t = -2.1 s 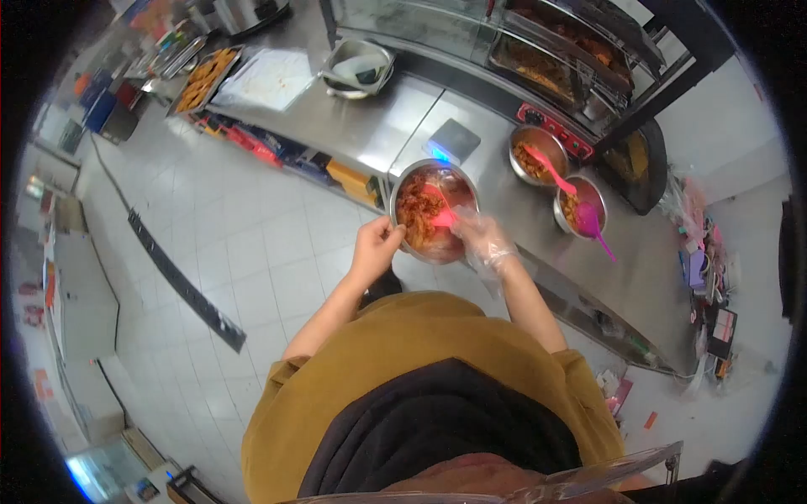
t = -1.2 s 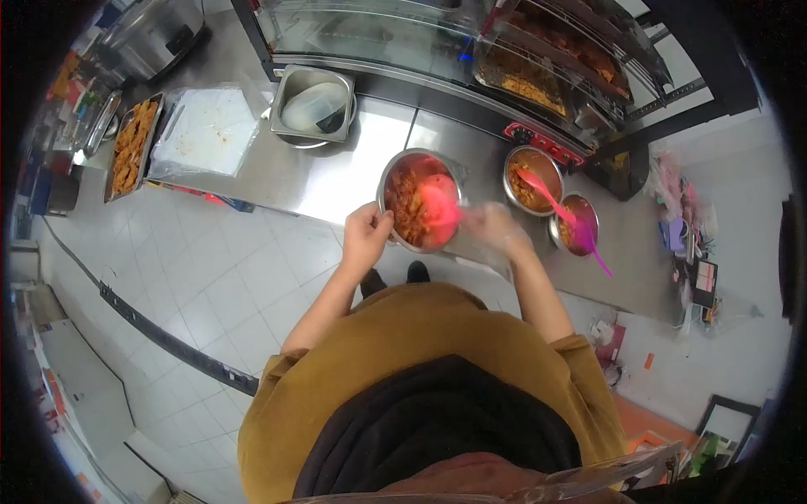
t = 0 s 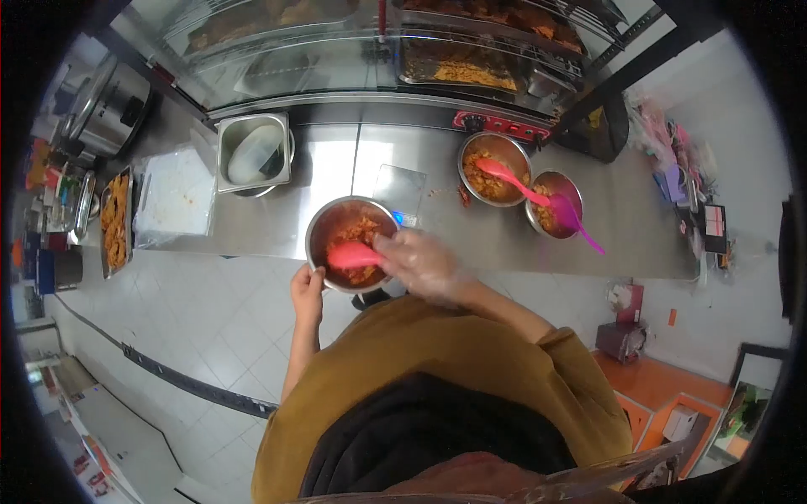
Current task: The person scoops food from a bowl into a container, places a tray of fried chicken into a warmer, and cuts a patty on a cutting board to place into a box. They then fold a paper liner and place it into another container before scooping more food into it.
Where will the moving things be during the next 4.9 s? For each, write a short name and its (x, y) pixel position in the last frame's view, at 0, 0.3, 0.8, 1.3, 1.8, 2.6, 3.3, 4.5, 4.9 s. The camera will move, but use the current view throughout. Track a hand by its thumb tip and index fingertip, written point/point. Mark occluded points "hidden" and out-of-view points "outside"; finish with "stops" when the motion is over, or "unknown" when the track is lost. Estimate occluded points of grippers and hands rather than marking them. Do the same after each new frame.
steel bowl of red sauced chicken: (353, 244) (352, 250) (358, 251) (370, 247) (364, 243) (351, 239) (350, 235) (360, 217) (366, 152)
pink plastic serving spoon: (364, 256) (375, 233) (381, 236) (380, 234) (390, 216) (378, 205) (386, 218) (379, 212) (380, 135)
left hand: (320, 270)/(325, 271) (319, 275)/(323, 279) (326, 275)/(329, 283) (332, 266)/(333, 276) (342, 263)/(340, 277) (334, 258)/(332, 274) (331, 252)/(330, 268) (319, 242)/(319, 251) (335, 178)/(337, 185)
right hand: (395, 257)/(383, 236) (460, 223)/(459, 197) (448, 203)/(452, 193) (406, 239)/(404, 228) (418, 233)/(423, 231) (407, 219)/(419, 218) (413, 230)/(414, 218) (482, 203)/(480, 183) (512, 229)/(510, 220)

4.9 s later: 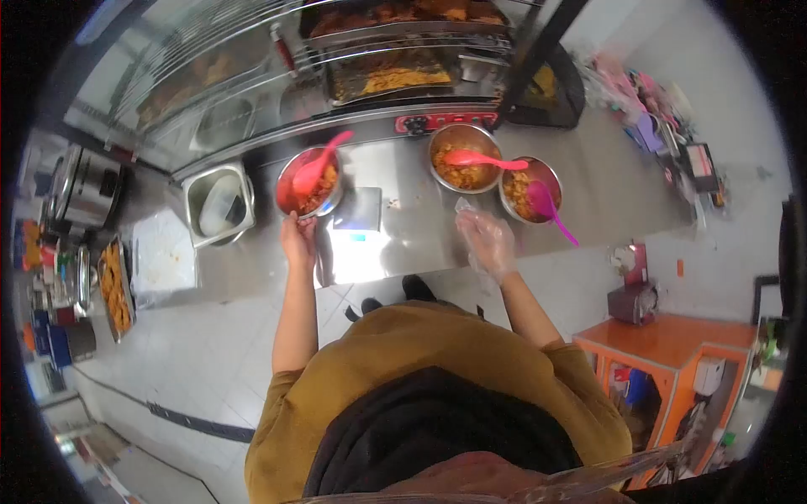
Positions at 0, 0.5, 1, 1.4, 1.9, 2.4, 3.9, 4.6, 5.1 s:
white paper tissue: hidden hidden hidden hidden hidden hidden hidden (498, 497) (483, 440)
left hand: (292, 213)/(296, 218) (354, 258)/(354, 254) (534, 365)/(530, 364) (553, 403)/(551, 398) (635, 478)/(631, 477) unknown
right hand: (466, 224)/(463, 215) (539, 335)/(537, 321) (562, 471)/(569, 462) outside (527, 500)/(524, 499) outside unknown

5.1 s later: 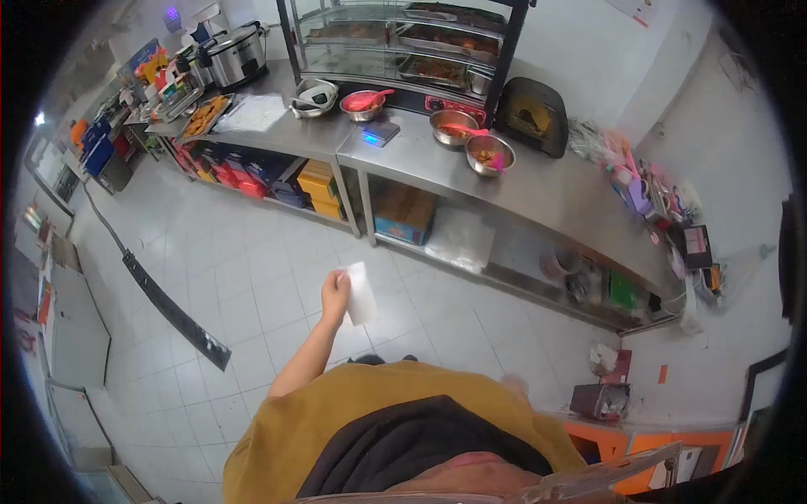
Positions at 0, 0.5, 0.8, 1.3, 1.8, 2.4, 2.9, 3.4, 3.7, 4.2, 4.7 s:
white paper tissue: (359, 294) (406, 145) (421, 133) (418, 125) (417, 136) (407, 137) (406, 139) (402, 150) (404, 147) (415, 131) (422, 136)
left hand: (346, 277)/(347, 273) (404, 135)/(403, 135) (420, 120)/(418, 120) (422, 122)/(422, 112) (428, 139)/(428, 130) (401, 141)/(415, 132) (402, 140)/(407, 139) (397, 145)/(402, 145) (401, 146)/(401, 142) (412, 132)/(414, 126) (420, 135)/(425, 137)

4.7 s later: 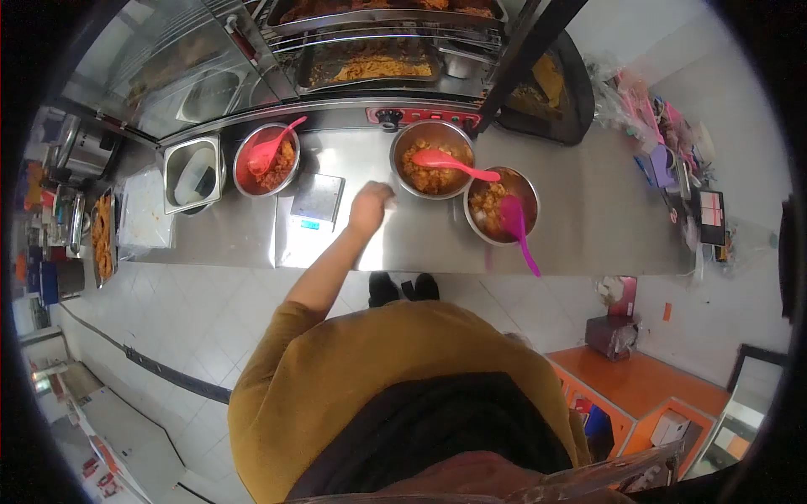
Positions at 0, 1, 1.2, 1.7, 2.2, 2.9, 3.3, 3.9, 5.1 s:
white paper tissue: (387, 199) (358, 230) (361, 235) (439, 255) (586, 331) hidden hidden hidden hidden
left hand: (383, 199)/(392, 198) (354, 232)/(361, 229) (352, 238)/(362, 235) (433, 252)/(440, 249) (532, 327)/(534, 321) (538, 323)/(531, 321) (597, 361)/(603, 332) (345, 438)/(313, 450) (143, 277)/(132, 275)
right hand: (503, 343)/(503, 344) (497, 345)/(495, 345) (493, 348)/(492, 346) (485, 288)/(488, 276) (584, 339)/(585, 329) (633, 362)/(629, 363) (635, 326)/(645, 304) (329, 451)/(314, 437) (133, 262)/(126, 266)

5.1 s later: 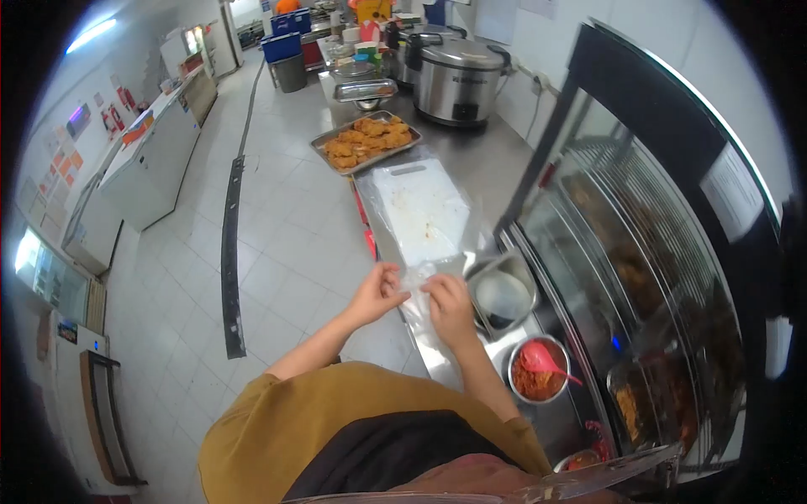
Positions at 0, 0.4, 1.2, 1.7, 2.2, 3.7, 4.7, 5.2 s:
steel tray of fried chicken: (366, 141) (366, 141) (366, 141) (366, 141) (366, 142) (400, 122) (556, 188) (643, 214)
sliding glass warmer door: (612, 271) (612, 271) (612, 253) (644, 311) (691, 382) (681, 389) stops
left hand: (403, 295)/(397, 270) (271, 283)/(269, 278) (339, 208)/(341, 208) (343, 185)/(340, 185) (337, 170)/(336, 175) (331, 121)/(346, 113) (480, 201)/(484, 184) (610, 208)/(604, 205)
right hand: (433, 297)/(426, 289) (464, 231)/(465, 224) (539, 187)/(539, 175) (573, 232)/(574, 222) (618, 298)/(627, 298) (379, 155)/(385, 156) (621, 260)/(613, 267) (651, 256)/(639, 261)

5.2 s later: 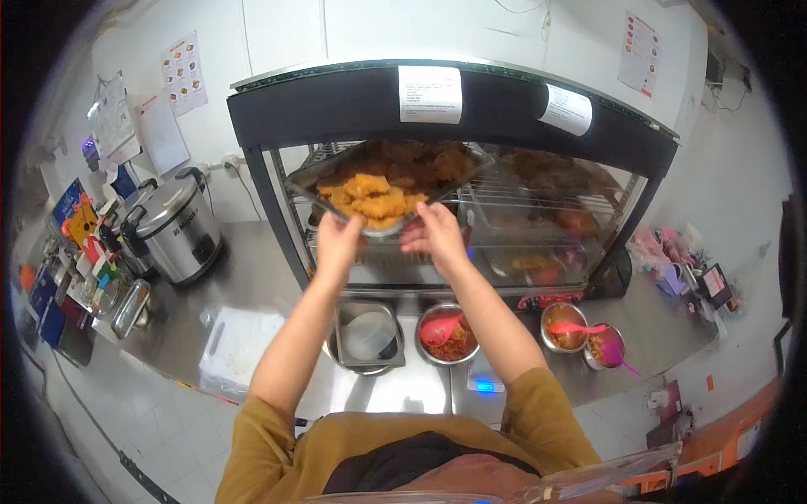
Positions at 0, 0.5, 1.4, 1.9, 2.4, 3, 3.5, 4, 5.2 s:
left hand: (360, 213)/(354, 215) (299, 324)/(297, 314) outside (105, 405)/(100, 403) (73, 365)/(67, 362) (67, 325)/(65, 324) (78, 313)/(78, 312) (87, 293)/(85, 282) (91, 308)/(92, 293)
right hand: (420, 202)/(416, 214) (384, 239)/(376, 227) (292, 321)/(294, 318) (107, 401)/(99, 398) (66, 351)/(65, 349) (61, 306)/(67, 305) (91, 304)/(88, 294) (96, 299)/(102, 296) (95, 296)/(100, 299)

